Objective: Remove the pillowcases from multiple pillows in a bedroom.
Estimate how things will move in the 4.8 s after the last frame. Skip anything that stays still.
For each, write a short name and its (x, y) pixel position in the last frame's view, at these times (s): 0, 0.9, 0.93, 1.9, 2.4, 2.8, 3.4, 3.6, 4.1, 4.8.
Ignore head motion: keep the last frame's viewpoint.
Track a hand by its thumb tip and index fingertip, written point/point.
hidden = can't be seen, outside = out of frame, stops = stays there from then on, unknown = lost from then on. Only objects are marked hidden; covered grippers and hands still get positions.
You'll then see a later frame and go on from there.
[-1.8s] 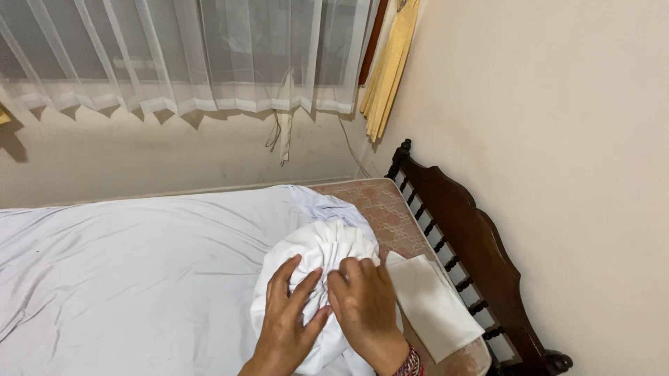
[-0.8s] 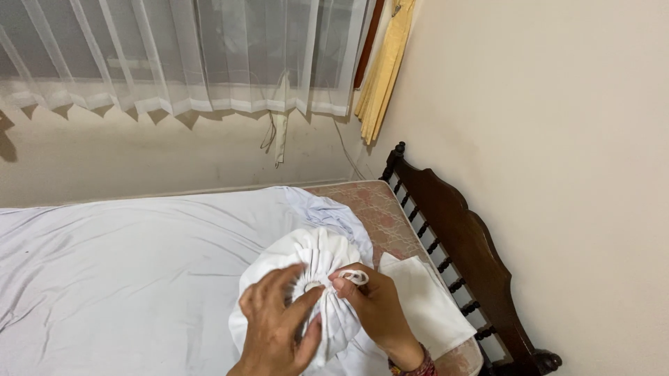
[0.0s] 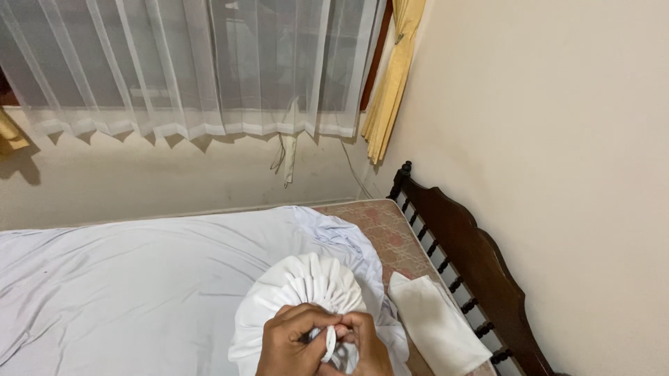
white drawstring bolster pillowcase: (303, 303) (305, 312) (305, 312) (334, 312) (336, 335) (379, 338) (444, 350) (441, 352) (429, 354) (396, 345)
left hand: (330, 330)/(336, 321) (363, 325)/(365, 314) (366, 327)/(370, 314) (378, 349)/(410, 335) (380, 355)/(386, 341) (406, 360)/(406, 339) (411, 327)/(416, 315) (400, 322)/(402, 318) (379, 318)/(395, 319) (362, 349)/(377, 314)
right hand: (322, 357)/(342, 321) (370, 326)/(369, 304) (373, 328)/(376, 304) (515, 358)/(460, 314) (406, 330)/(405, 313) (502, 347)/(502, 332) outside outside (511, 375)/(505, 363) (475, 373)/(463, 363)

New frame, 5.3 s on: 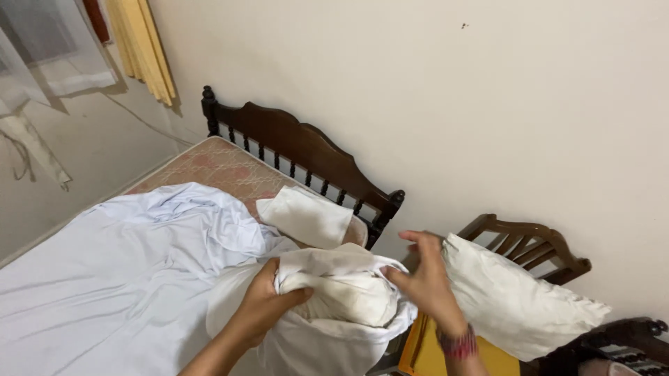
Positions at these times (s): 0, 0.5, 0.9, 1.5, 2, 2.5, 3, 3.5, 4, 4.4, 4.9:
white drawstring bolster pillowcase: (303, 334) (331, 305) (340, 312) (310, 291) (286, 292) (277, 305) (276, 310) (272, 303) (306, 300) (302, 305) (282, 269)
cream bolster pillow: (343, 300) (377, 268) (384, 259) (407, 255) (393, 282) (377, 295) (363, 313) (354, 251) (353, 232) (359, 250) (378, 265)
left hand: (309, 290)/(302, 263) (373, 267)/(354, 240) (307, 262)/(301, 267) (368, 321)/(374, 316) (369, 339)/(354, 232) (344, 267)/(350, 239) (331, 254)/(329, 257) (365, 316)/(351, 293) (291, 261)/(298, 251) (287, 268)/(295, 265) (364, 326)/(336, 267)
right hand: (387, 266)/(401, 238) (385, 283)/(404, 258) (439, 269)/(432, 260) (460, 233)/(457, 239) (444, 265)/(438, 259) (425, 286)/(408, 277) (425, 316)/(410, 312) (403, 224)/(402, 234) (418, 208)/(421, 217) (395, 262)/(377, 245) (419, 247)/(413, 232)

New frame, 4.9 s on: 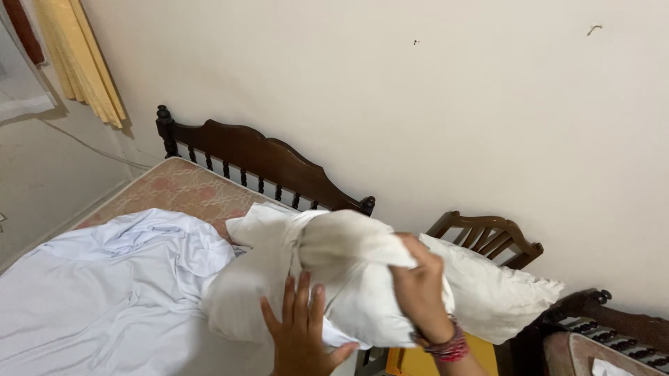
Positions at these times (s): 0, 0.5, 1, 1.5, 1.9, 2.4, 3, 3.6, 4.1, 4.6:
white drawstring bolster pillowcase: (256, 292) (251, 319) (237, 311) (284, 325) (236, 346) (253, 349) (244, 351) (282, 359) (273, 375) outside
cream bolster pillow: (353, 277) (355, 305) (335, 297) (356, 224) (343, 251) (344, 247) (344, 269) (350, 254) (370, 274) (362, 281)
left hand: (346, 341)/(312, 284) (334, 341)/(310, 304) (317, 351)/(277, 301) (280, 296)/(285, 275) (317, 321)/(261, 275) (307, 333)/(274, 300) (263, 356)/(258, 321) (291, 329)/(255, 316) outside (305, 355)/(281, 352)
right hand: (391, 254)/(384, 240) (390, 253)/(382, 244) (376, 233)/(365, 228) (325, 308)/(287, 266) (307, 258)/(306, 262) (319, 238)/(319, 234) (316, 225)/(320, 208) (305, 282)/(291, 285) (324, 267)/(310, 264) (314, 280)/(300, 284)

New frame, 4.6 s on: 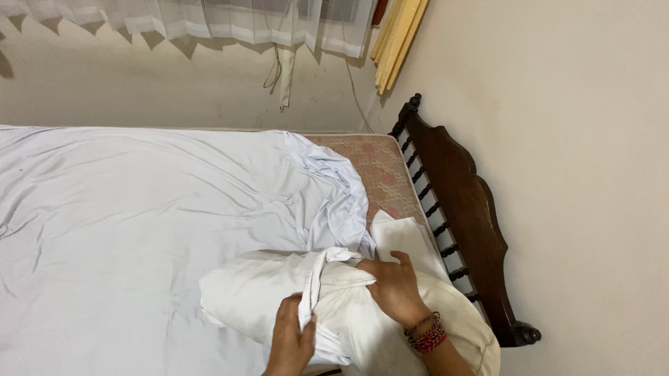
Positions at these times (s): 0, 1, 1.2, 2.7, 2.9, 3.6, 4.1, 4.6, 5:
white drawstring bolster pillowcase: (272, 298) (263, 287) (263, 286) (200, 298) (152, 313) (126, 302) (122, 286) (111, 289) (42, 372)
cream bolster pillow: (402, 326) (387, 320) (384, 317) (338, 289) (290, 312) (259, 298) (252, 281) (237, 294) (238, 296)
left hand: (312, 318)/(302, 296) (308, 300)/(303, 270) (298, 329)/(297, 283) (255, 320)/(242, 273) (192, 330)/(204, 283) (190, 288)/(197, 276) (205, 306)/(183, 270) (148, 307)/(165, 276) (143, 315)/(165, 303)
right hand: (370, 280)/(358, 270) (344, 290)/(329, 284) (347, 295)/(330, 285) (282, 286)/(265, 275) (294, 276)/(288, 266) (227, 314)/(215, 279) (218, 280)/(207, 265) (265, 257)/(261, 250) (205, 334)/(191, 299)

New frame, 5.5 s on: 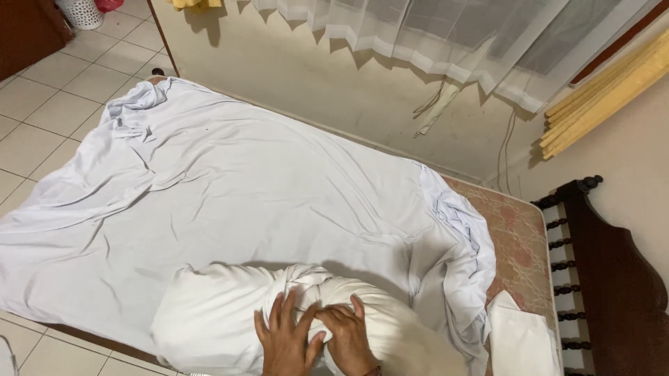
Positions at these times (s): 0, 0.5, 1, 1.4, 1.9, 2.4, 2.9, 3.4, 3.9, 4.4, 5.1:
white drawstring bolster pillowcase: (230, 319) (254, 288) (193, 338) (220, 317) (241, 277) (199, 308) (243, 286) (270, 255) (224, 312) (239, 305) (253, 288)
cream bolster pillow: (374, 334) (360, 333) (341, 340) (363, 326) (341, 327) (347, 328) (363, 325) (335, 325) (363, 335) (375, 331) (349, 320)
left hand: (322, 332)/(312, 298) (271, 335)/(295, 306) (266, 313)/(273, 301) (307, 315)/(304, 277) (270, 331)/(288, 291) (291, 301)/(299, 297) (320, 330)/(307, 296) (268, 307)/(286, 294) (282, 306)/(299, 290) (301, 332)/(303, 309) (286, 303)/(302, 280)
right hand: (333, 329)/(318, 315) (375, 312)/(363, 297) (318, 356)/(323, 328) (339, 336)/(321, 315) (386, 321)/(377, 303) (339, 327)/(340, 296) (327, 323)/(314, 308) (373, 326)/(360, 313) (321, 349)/(320, 309) (332, 328)/(313, 310) (348, 328)/(346, 297)

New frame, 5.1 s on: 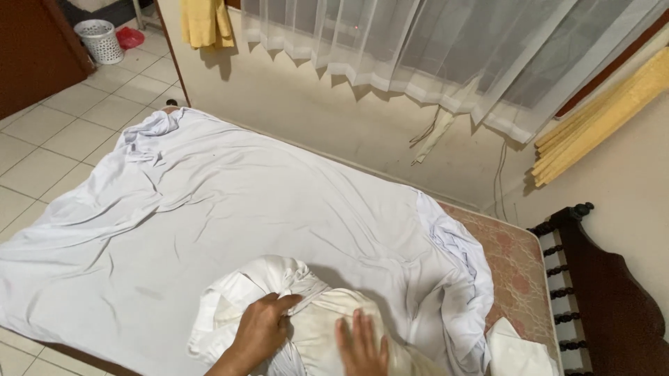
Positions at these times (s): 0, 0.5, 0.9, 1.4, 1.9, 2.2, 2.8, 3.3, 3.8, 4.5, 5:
white drawstring bolster pillowcase: (251, 303) (252, 310) (277, 270) (298, 258) (297, 283) (295, 297) (291, 285) (311, 276) (309, 275) (268, 246) (241, 289)
cream bolster pillow: (345, 339) (367, 333) (341, 326) (323, 326) (330, 343) (340, 354) (329, 344) (306, 333) (314, 334) (280, 313) (297, 347)
left hand: (282, 319)/(299, 296) (320, 342)/(319, 317) (276, 320)/(287, 307) (257, 279)/(274, 271) (283, 329)/(298, 327) (301, 344)/(314, 301) (307, 310)/(304, 293) (274, 273)/(274, 270) (322, 308)/(307, 247) (252, 256)/(249, 245) (242, 317)/(247, 273)
right hand: (344, 348)/(342, 316) (334, 328)/(325, 305) (359, 331)/(346, 318) (363, 351)/(358, 345) (341, 332)/(364, 286) (341, 304)/(344, 302) (326, 345)/(348, 303) (332, 351)/(359, 302) (323, 349)/(347, 293) (296, 318)/(310, 294) (267, 326)/(301, 292)

